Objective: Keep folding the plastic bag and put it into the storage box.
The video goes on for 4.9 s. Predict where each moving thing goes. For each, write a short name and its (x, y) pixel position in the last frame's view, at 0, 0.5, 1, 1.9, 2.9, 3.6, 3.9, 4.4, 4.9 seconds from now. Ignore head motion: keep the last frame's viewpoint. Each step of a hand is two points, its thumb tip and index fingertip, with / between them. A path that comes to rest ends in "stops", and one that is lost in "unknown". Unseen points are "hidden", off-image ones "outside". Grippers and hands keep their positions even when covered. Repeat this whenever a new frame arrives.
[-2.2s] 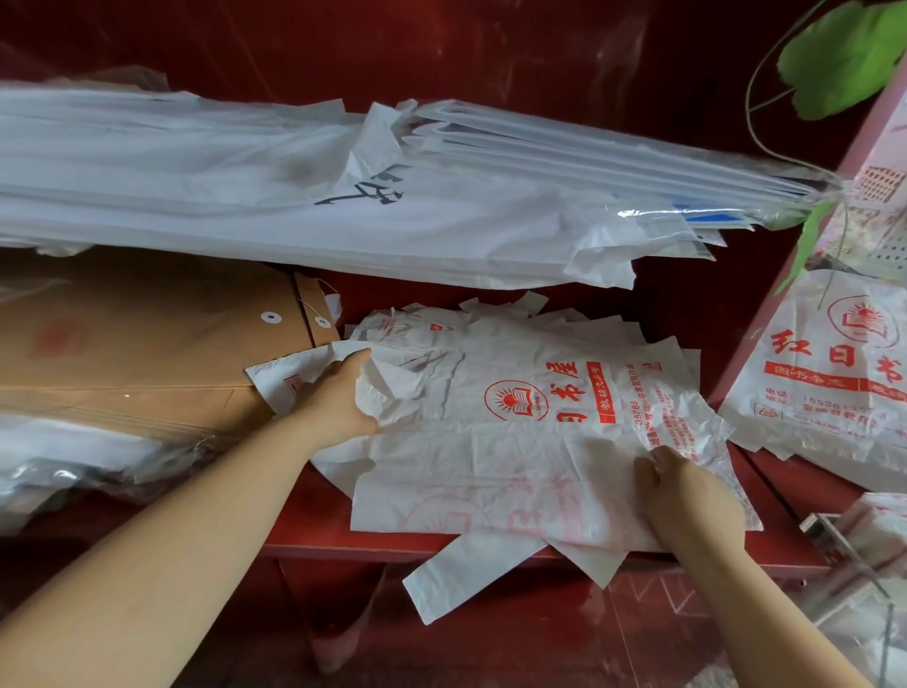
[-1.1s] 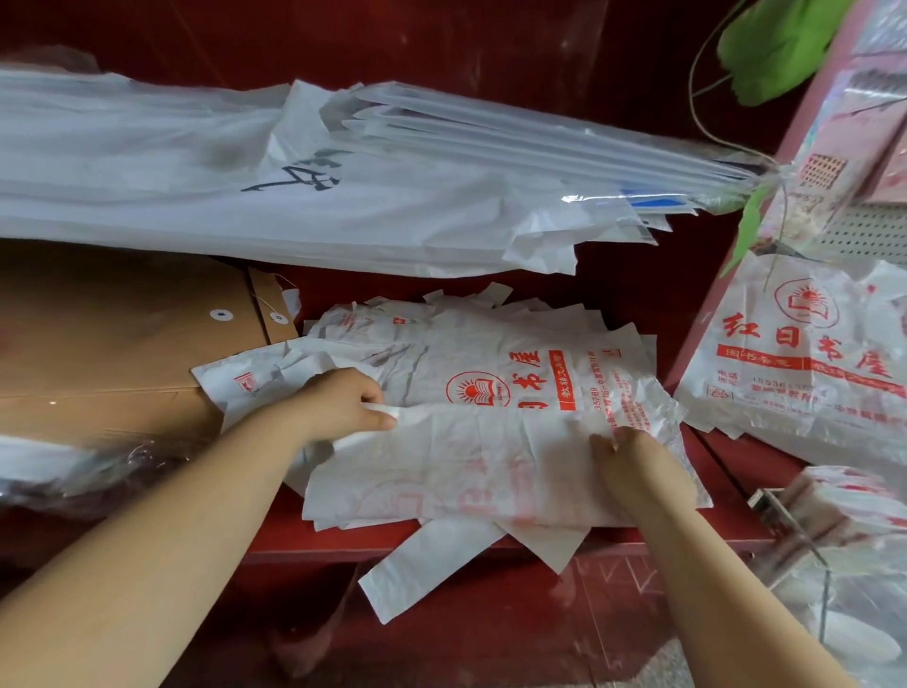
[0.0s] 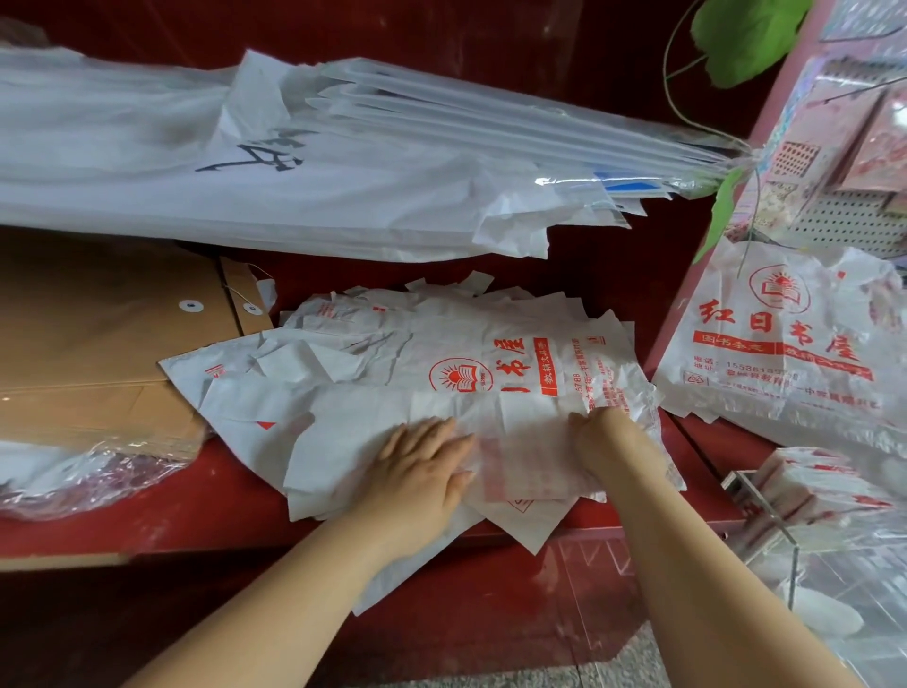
white plastic bag with red print: (461, 447) (470, 448) (463, 450) (431, 400) (411, 461) (418, 447) (421, 445) (424, 445) (415, 465)
left hand: (473, 453)/(478, 412) (464, 458)/(474, 409) (417, 410)/(411, 367) (364, 396)/(369, 404) (345, 588)/(406, 547) (374, 450)/(353, 472) (404, 476)/(393, 475) (388, 528)/(407, 512) (397, 572)/(395, 534)
right hand: (578, 409)/(592, 422) (504, 482)/(507, 447) (574, 453)/(597, 430) (572, 338)/(600, 295) (491, 548)/(459, 522) (492, 493)/(485, 507) (492, 485)/(483, 477) (489, 472)/(478, 452) (486, 529)/(458, 532)

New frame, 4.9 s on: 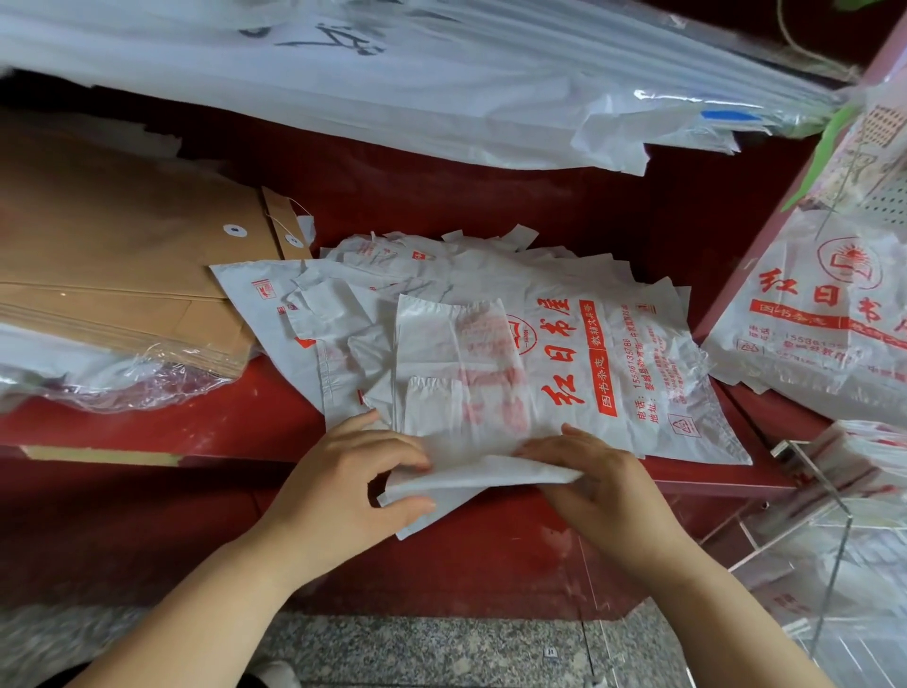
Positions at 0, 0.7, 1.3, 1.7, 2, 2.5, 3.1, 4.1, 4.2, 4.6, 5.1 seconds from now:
white plastic bag with red print: (465, 397) (461, 382) (463, 392) (468, 391) (473, 401) (485, 406) (499, 415) (521, 432) (525, 435) (597, 468) (866, 576)
left hand: (446, 495)/(442, 462) (435, 419)/(418, 385) (446, 470)/(456, 431) (427, 437)/(432, 450) (414, 409)/(411, 364) (466, 424)/(438, 410) (457, 422)/(463, 382) (471, 438)/(480, 418) (483, 431)/(482, 425) (557, 425)/(563, 439) (791, 503)/(796, 492)
right hand: (531, 467)/(503, 467) (519, 398)/(527, 374) (530, 395)/(539, 360) (524, 452)/(509, 422) (529, 417)/(537, 409) (504, 433)/(528, 389) (525, 452)/(525, 423) (527, 463)/(527, 383) (517, 467)/(531, 376) (633, 479)/(656, 488) (904, 616)/(862, 567)

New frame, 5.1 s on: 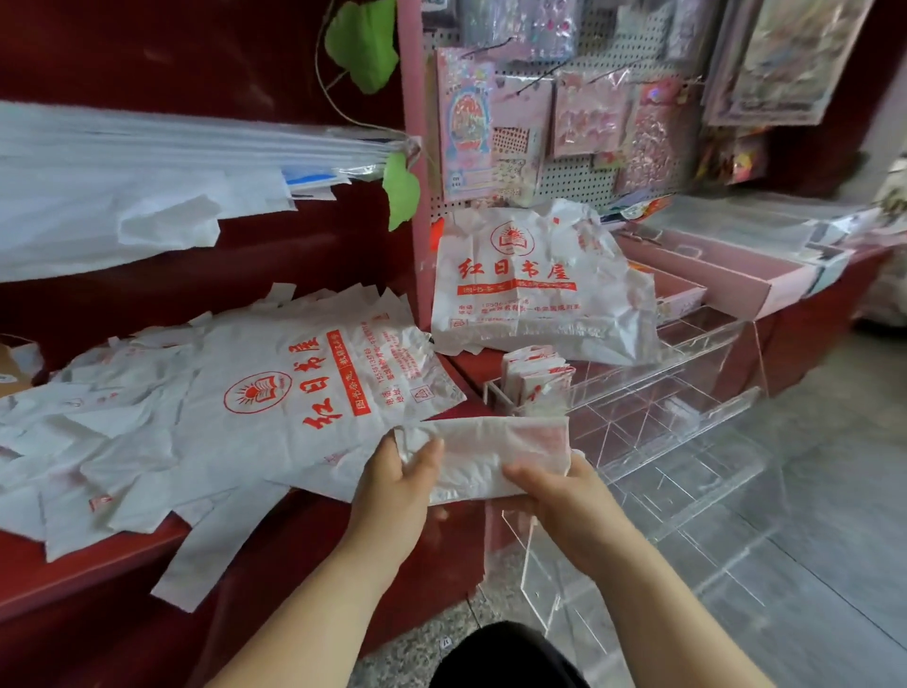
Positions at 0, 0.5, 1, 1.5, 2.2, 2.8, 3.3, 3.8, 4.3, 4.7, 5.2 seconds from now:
white plastic bag with red print: (483, 457) (643, 416) (623, 413) (565, 447) (552, 445) (552, 445) (552, 445) hidden hidden hidden hidden
white plastic bag with red print: (283, 393) (283, 393) (283, 393) (283, 393) (283, 393) (283, 393) (275, 391) (235, 432) (244, 443) (265, 453) (304, 446)
left hand: (438, 430)/(436, 421) (567, 502)/(566, 465) (573, 473)/(568, 443) (560, 469)/(569, 457) (544, 496)/(549, 498) (187, 502)/(178, 463) (181, 506)/(163, 463) (129, 536)/(164, 483) (23, 554)/(4, 557) (10, 465)/(13, 472) (166, 402)/(172, 392)
right hand: (495, 472)/(489, 451) (662, 419)/(657, 405) (643, 409)/(642, 399) (582, 433)/(571, 432) (577, 431)/(568, 428) (306, 447)/(290, 411) (295, 430)/(297, 434) (214, 532)/(229, 482) (405, 418)/(384, 420) (398, 373)/(401, 391) (404, 366)/(412, 371)

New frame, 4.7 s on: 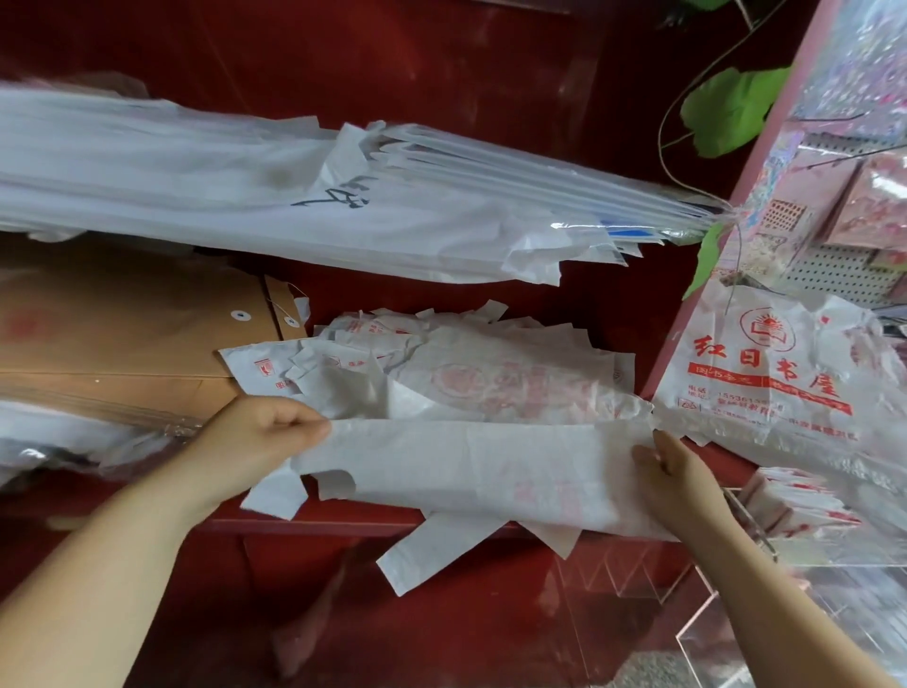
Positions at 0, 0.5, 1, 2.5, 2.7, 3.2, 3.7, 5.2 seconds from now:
white plastic bag with red print: (479, 471) (494, 470) (479, 473) (506, 470) (497, 459) (507, 468) (517, 471) (473, 457)
left hand: (335, 419)/(341, 428) (418, 395)/(417, 384) (381, 380)/(359, 381) (508, 464)/(507, 420) (521, 470)/(505, 423) (518, 462)/(509, 419) (442, 429)/(432, 423) (410, 535)/(432, 533)
right hand: (637, 447)/(636, 467) (630, 435)/(631, 442) (635, 437)/(636, 442) (625, 424)/(642, 391) (515, 460)/(509, 428) (625, 479)/(664, 443) (651, 481)/(650, 486) (505, 535)/(485, 515)

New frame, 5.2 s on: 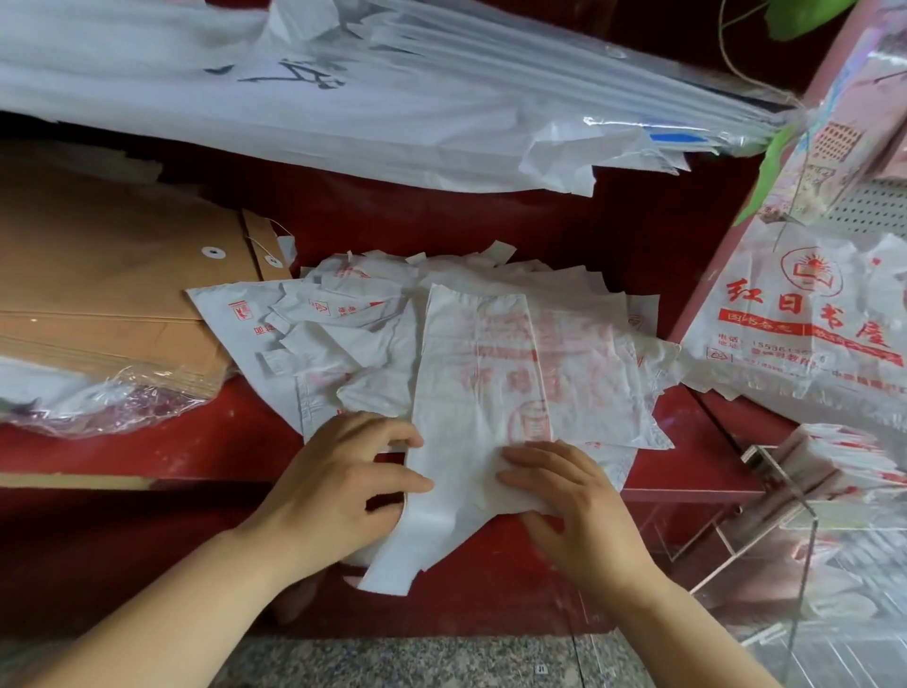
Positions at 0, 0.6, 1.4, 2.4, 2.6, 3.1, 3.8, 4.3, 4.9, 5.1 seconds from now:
white plastic bag with red print: (478, 411) (475, 389) (476, 397) (471, 406) (474, 403) (469, 403) (487, 406) (492, 408) (484, 417) (477, 423)
left hand: (406, 497)/(430, 495) (423, 424)/(421, 438) (438, 484)/(444, 471) (451, 508)/(441, 473) (450, 473)/(443, 451) (421, 408)/(410, 393) (446, 489)/(451, 429) (448, 454)/(453, 429) (438, 415)/(425, 390) (448, 433)/(430, 378)
right hand: (514, 497)/(491, 475) (512, 479)/(498, 476) (523, 452)/(517, 464) (531, 481)/(503, 465) (529, 461)/(525, 469) (528, 412)/(526, 429) (545, 428)/(542, 401) (540, 469)/(531, 420) (554, 416)/(559, 386) (540, 410)/(527, 403)

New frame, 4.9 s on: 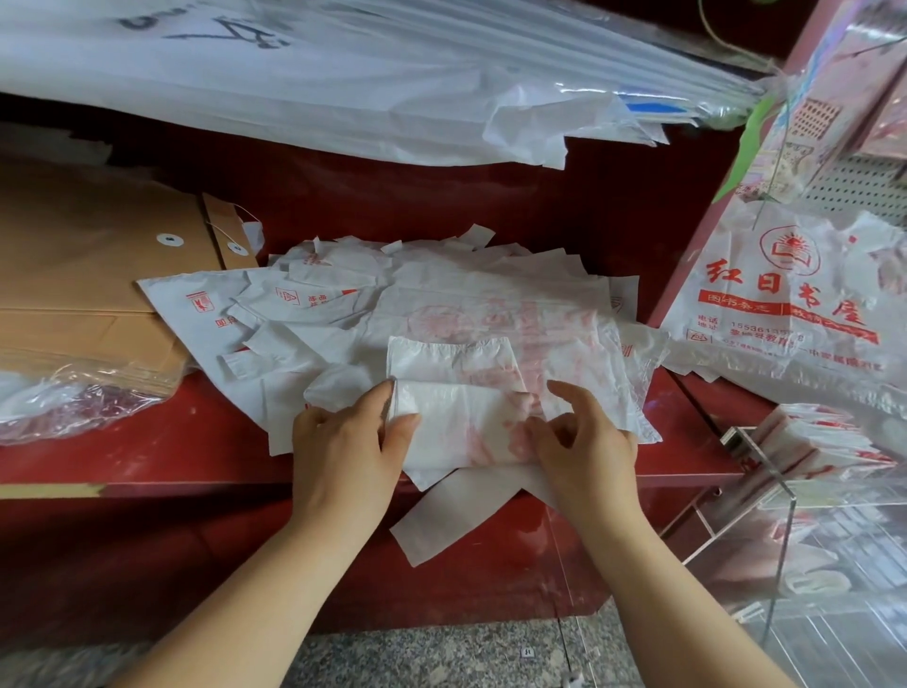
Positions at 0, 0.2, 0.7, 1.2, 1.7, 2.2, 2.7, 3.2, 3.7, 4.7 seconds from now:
white plastic bag with red print: (461, 407) (453, 413) (452, 422) (444, 419) (447, 433) (451, 437) (556, 456) (895, 548) outside (829, 526)
left hand: (412, 407)/(398, 381) (422, 425)/(403, 368) (410, 469)/(419, 443) (392, 397)/(337, 332) (418, 472)/(399, 411) (430, 437)/(421, 432) (498, 420)/(506, 417) (795, 529)/(814, 530) (823, 592)/(820, 510) (814, 589)/(810, 590)
right hand: (533, 404)/(538, 373) (518, 399)/(506, 391) (518, 475)/(495, 406) (507, 399)/(508, 377) (466, 465)/(486, 396) (498, 435)/(488, 422) (566, 470)/(567, 449) outside outside (891, 522)/(882, 520)

